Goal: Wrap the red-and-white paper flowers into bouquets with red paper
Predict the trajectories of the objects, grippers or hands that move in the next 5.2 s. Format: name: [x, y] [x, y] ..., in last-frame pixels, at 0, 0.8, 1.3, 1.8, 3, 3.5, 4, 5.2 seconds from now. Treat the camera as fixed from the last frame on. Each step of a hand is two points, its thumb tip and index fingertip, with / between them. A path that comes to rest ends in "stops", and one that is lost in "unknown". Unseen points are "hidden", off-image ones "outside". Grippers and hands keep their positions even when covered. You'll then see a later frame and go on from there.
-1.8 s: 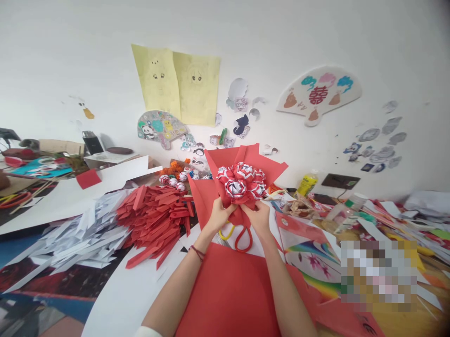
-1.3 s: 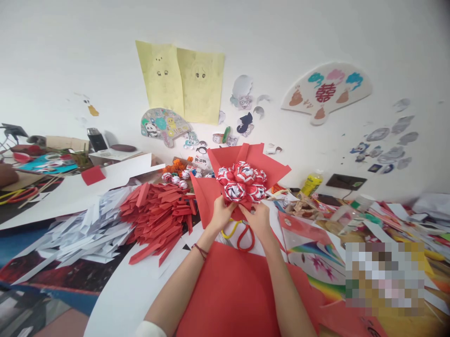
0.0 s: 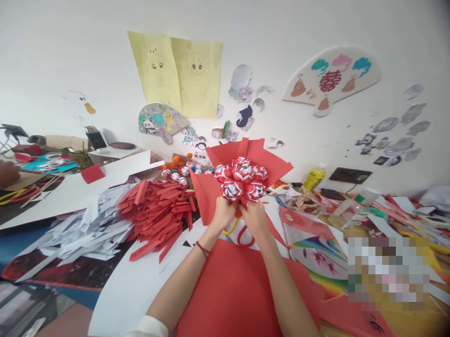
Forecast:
bunch of red-and-white paper flowers: [240, 181] [247, 175] [257, 173] [265, 175] [252, 174] [253, 177] [255, 179] [252, 182]
red wrapping paper sheet: [246, 154] [248, 157] [247, 160] [253, 161] [251, 149] stops
left hand: [235, 198]/[237, 202] [238, 200]/[234, 209] [245, 203]/[237, 205] [241, 201]/[240, 202] [237, 198]/[239, 203] [237, 198]/[239, 204] [238, 198]/[240, 202] [235, 200]/[238, 202]
right hand: [240, 203]/[237, 196] [241, 199]/[245, 200] [245, 196]/[247, 198] [247, 194]/[249, 200] [245, 195]/[246, 194] [246, 195]/[248, 195] [245, 196]/[250, 192] [249, 199]/[248, 200]

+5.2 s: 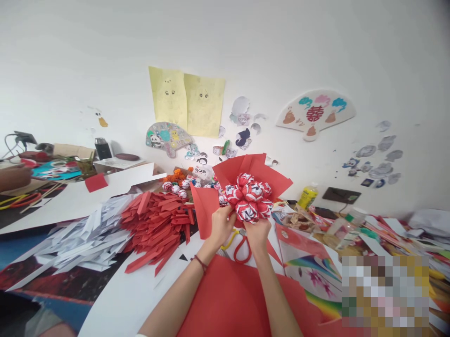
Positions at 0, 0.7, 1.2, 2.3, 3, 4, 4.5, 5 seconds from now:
bunch of red-and-white paper flowers: [249, 198] [244, 195] [241, 196] [236, 186] [236, 186] [237, 188] [233, 189] [234, 193]
red wrapping paper sheet: [250, 170] [247, 170] [248, 172] [241, 168] [242, 169] [244, 168] [237, 168] [238, 168]
right hand: [246, 213]/[246, 214] [239, 213]/[246, 209] [242, 213]/[243, 212] [236, 213]/[236, 208] [238, 218]/[238, 206] [241, 215]/[241, 204] [239, 211]/[238, 206] [239, 213]/[247, 199]

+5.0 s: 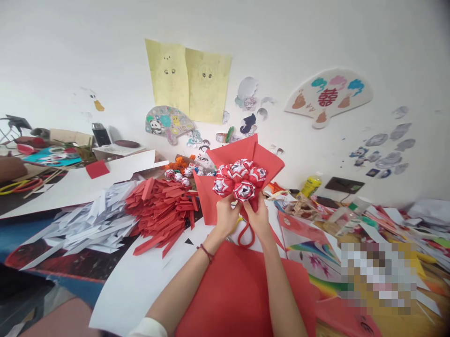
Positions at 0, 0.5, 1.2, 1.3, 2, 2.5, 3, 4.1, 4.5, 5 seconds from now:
bunch of red-and-white paper flowers: [240, 180] [247, 181] [247, 183] [247, 183] [247, 185] [251, 190] [259, 183] [273, 181] [260, 188] [276, 187]
red wrapping paper sheet: [245, 154] [251, 156] [238, 164] [238, 161] [228, 167] [232, 166] [241, 167] [251, 172] [241, 166] [248, 181]
left hand: [240, 201]/[242, 200] [243, 201]/[241, 196] [242, 196]/[245, 192] [242, 197]/[246, 194] [245, 213]/[243, 197] [246, 213]/[242, 201] [243, 208]/[243, 205] [244, 205]/[247, 200] [253, 212]/[249, 205] [251, 209]/[249, 206]

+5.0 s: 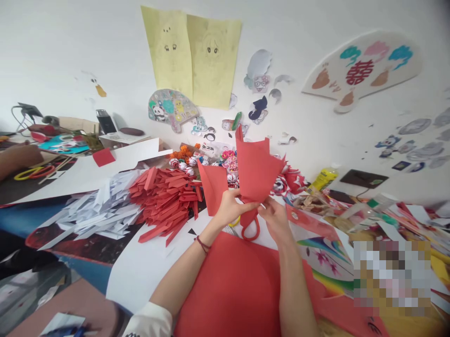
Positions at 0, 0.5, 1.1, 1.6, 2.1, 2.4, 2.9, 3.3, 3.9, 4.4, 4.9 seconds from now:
bunch of red-and-white paper flowers: [287, 182] [280, 178] [273, 174] [270, 175] [271, 191] hidden hidden hidden hidden hidden hidden
red wrapping paper sheet: [255, 173] [285, 168] [256, 153] [241, 185] [224, 173] [240, 180] [238, 172] [243, 174] [245, 175] [248, 171] [244, 174]
left hand: [257, 204]/[254, 200] [265, 217]/[263, 199] [263, 205]/[244, 178] [231, 190]/[237, 190] [217, 177]/[215, 174] [236, 189]/[233, 184] [234, 186]/[229, 189] [234, 187]/[226, 199] [232, 186]/[234, 190] [236, 189]/[235, 192] [237, 190]/[237, 196]
right hand: [258, 204]/[255, 195] [265, 201]/[263, 204] [256, 200]/[276, 186] [262, 199]/[271, 186] [264, 205]/[265, 199] [253, 195]/[250, 190] [242, 189]/[244, 198] [247, 192]/[247, 198] [252, 191]/[251, 193] [255, 194]/[254, 195] [252, 193]/[252, 197]

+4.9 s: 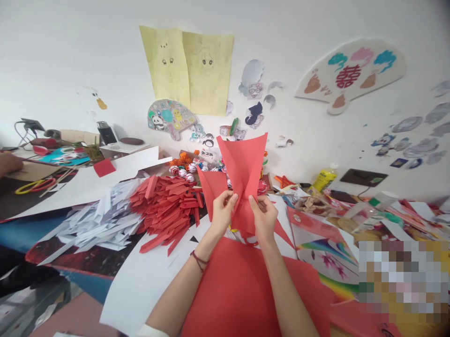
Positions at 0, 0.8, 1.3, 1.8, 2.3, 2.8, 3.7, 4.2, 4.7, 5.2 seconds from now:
red wrapping paper sheet: [243, 178] [246, 176] [253, 172] [249, 182] [250, 180] [272, 179] [306, 190] [295, 180] [284, 179] [293, 185]
left hand: [237, 195]/[237, 201] [238, 198]/[238, 204] [240, 200]/[241, 203] [240, 200]/[240, 207] [244, 208]/[243, 210] [245, 203]/[239, 196] [253, 217]/[254, 211] [255, 219]/[256, 218] [247, 215]/[247, 214] [241, 210]/[242, 202]
right hand: [252, 197]/[253, 201] [254, 197]/[251, 200] [246, 202]/[249, 201] [247, 202]/[245, 202] [250, 208]/[246, 204] [252, 204]/[250, 198] [262, 200]/[265, 197] [265, 198]/[264, 198] [264, 200]/[259, 199] [268, 197]/[265, 195]

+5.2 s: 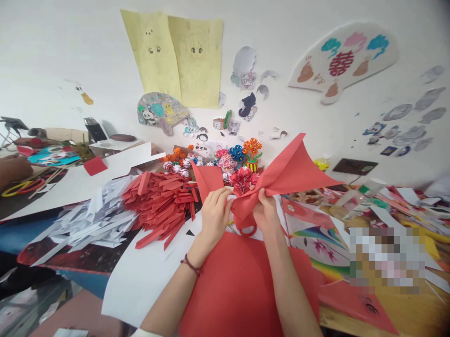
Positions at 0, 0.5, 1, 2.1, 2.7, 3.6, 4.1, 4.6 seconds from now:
red wrapping paper sheet: [285, 176] [294, 173] [282, 166] [251, 166] [215, 165] [210, 161] [204, 158] [205, 156]
left hand: [235, 203]/[236, 194] [251, 213]/[246, 202] [248, 212]/[246, 215] [246, 196]/[241, 197] [232, 186]/[233, 183] [228, 192]/[231, 188] [227, 190]/[226, 176] [224, 183]/[227, 178]
right hand: [260, 189]/[258, 186] [254, 190]/[259, 186] [253, 190]/[253, 189] [246, 194]/[245, 192] [244, 192]/[239, 184] [237, 197]/[233, 194] [237, 207]/[237, 199] [236, 194]/[231, 199]

